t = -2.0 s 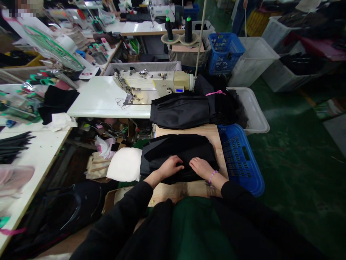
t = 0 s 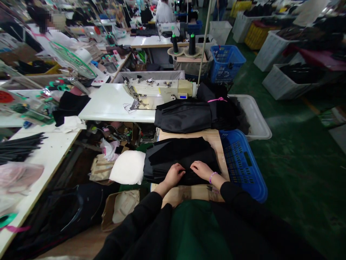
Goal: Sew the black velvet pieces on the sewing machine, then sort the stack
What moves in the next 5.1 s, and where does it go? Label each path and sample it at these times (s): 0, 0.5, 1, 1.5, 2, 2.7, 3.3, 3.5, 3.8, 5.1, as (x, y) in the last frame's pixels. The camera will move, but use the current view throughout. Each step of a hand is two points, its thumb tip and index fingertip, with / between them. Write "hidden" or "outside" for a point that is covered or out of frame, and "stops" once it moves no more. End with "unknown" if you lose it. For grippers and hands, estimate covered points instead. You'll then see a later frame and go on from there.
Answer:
left hand: (184, 173)/(185, 172) (184, 169)/(184, 170) (179, 160)/(182, 161) (182, 161)/(185, 161) (180, 163)/(184, 158) (183, 170)/(184, 173) (184, 170)/(187, 168) (180, 160)/(187, 156) (172, 152)/(173, 142) (180, 164)/(182, 163)
right hand: (192, 167)/(190, 170) (194, 166)/(191, 168) (190, 170)/(190, 173) (193, 167)/(190, 166) (193, 172)/(194, 174) (192, 170)/(191, 171) (192, 167)/(191, 168) (195, 168)/(191, 166) (195, 174)/(193, 174) (193, 177)/(193, 176)

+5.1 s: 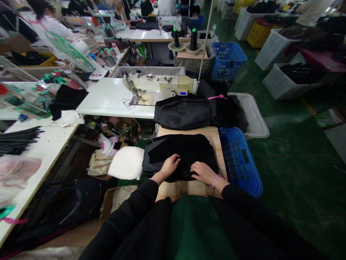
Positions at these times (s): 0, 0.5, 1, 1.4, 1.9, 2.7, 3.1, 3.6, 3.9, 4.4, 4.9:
left hand: (179, 160)/(181, 159) (184, 169)/(185, 168) (173, 146)/(175, 139) (180, 174)/(179, 173) (181, 171)/(181, 170) (175, 170)/(178, 171) (176, 170)/(179, 170) (170, 148)/(173, 145) (179, 162)/(180, 160) (179, 173)/(180, 175) (174, 166)/(178, 165)
right hand: (192, 173)/(191, 172) (193, 165)/(191, 167) (192, 172)/(191, 173) (191, 170)/(190, 170) (190, 167)/(189, 169) (189, 170)/(189, 172) (189, 163)/(187, 165) (189, 173)/(189, 174) (189, 173)/(189, 174) (189, 168)/(188, 171) (187, 170)/(187, 170)

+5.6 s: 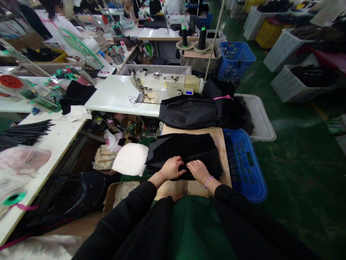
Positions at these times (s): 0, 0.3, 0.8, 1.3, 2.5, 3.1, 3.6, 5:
left hand: (183, 168)/(183, 166) (179, 159)/(182, 159) (175, 149)/(176, 146) (181, 174)/(182, 173) (175, 168)/(181, 169) (181, 173)/(182, 172) (180, 167)/(180, 168) (177, 166)/(180, 166)
right hand: (188, 167)/(187, 169) (199, 161)/(196, 160) (190, 171)/(190, 173) (190, 170)/(190, 173) (187, 171)/(188, 172) (189, 170)/(189, 173) (196, 167)/(191, 161) (190, 170)/(190, 172)

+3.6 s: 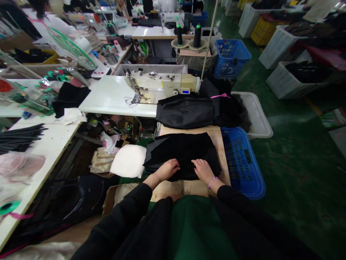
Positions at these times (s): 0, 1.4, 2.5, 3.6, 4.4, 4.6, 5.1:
left hand: (179, 167)/(179, 169) (176, 167)/(179, 166) (178, 176)/(180, 179) (174, 158)/(181, 154) (178, 171)/(179, 170) (177, 175)/(180, 172) (174, 172)/(180, 173)
right hand: (195, 167)/(190, 162) (189, 171)/(189, 172) (188, 171)/(188, 174) (190, 174)/(189, 175) (189, 180)/(189, 177) (189, 177)/(189, 177) (191, 174)/(189, 174)

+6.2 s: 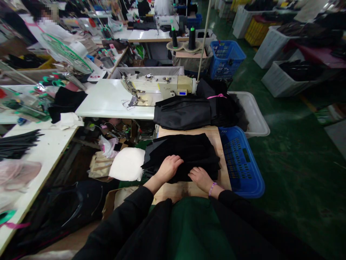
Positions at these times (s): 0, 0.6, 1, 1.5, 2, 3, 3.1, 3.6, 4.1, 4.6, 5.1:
left hand: (177, 164)/(183, 163) (184, 168)/(185, 167) (185, 176)/(186, 175) (179, 163)/(183, 164) (180, 160)/(185, 160) (183, 170)/(184, 171) (182, 170)/(184, 170) (184, 177)/(186, 176) (182, 166)/(186, 166) (179, 156)/(182, 155) (184, 172)/(186, 174)
right hand: (190, 176)/(188, 178) (193, 171)/(188, 171) (194, 173)/(190, 174) (193, 172)/(191, 174) (201, 162)/(199, 162) (193, 172)/(192, 171) (192, 176)/(191, 174) (191, 175)/(192, 178) (194, 175)/(192, 176) (192, 175)/(193, 178) (194, 175)/(192, 175)

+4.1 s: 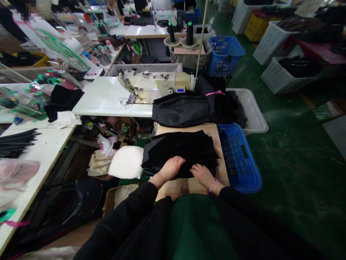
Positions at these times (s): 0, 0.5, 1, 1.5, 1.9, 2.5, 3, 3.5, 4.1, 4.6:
left hand: (181, 163)/(185, 163) (178, 153)/(180, 152) (183, 169)/(185, 171) (181, 159)/(184, 160) (184, 169)/(187, 167) (179, 156)/(180, 155) (176, 168)/(180, 167) (180, 164)/(177, 169) (178, 170)/(182, 167) (172, 151)/(173, 150)
right hand: (193, 172)/(191, 173) (191, 172)/(192, 175) (193, 171)/(191, 172) (192, 170)/(191, 171) (193, 167)/(191, 167) (191, 175)/(191, 176) (193, 168)/(191, 169) (189, 169)/(185, 170) (188, 167)/(186, 168) (187, 175)/(186, 173)

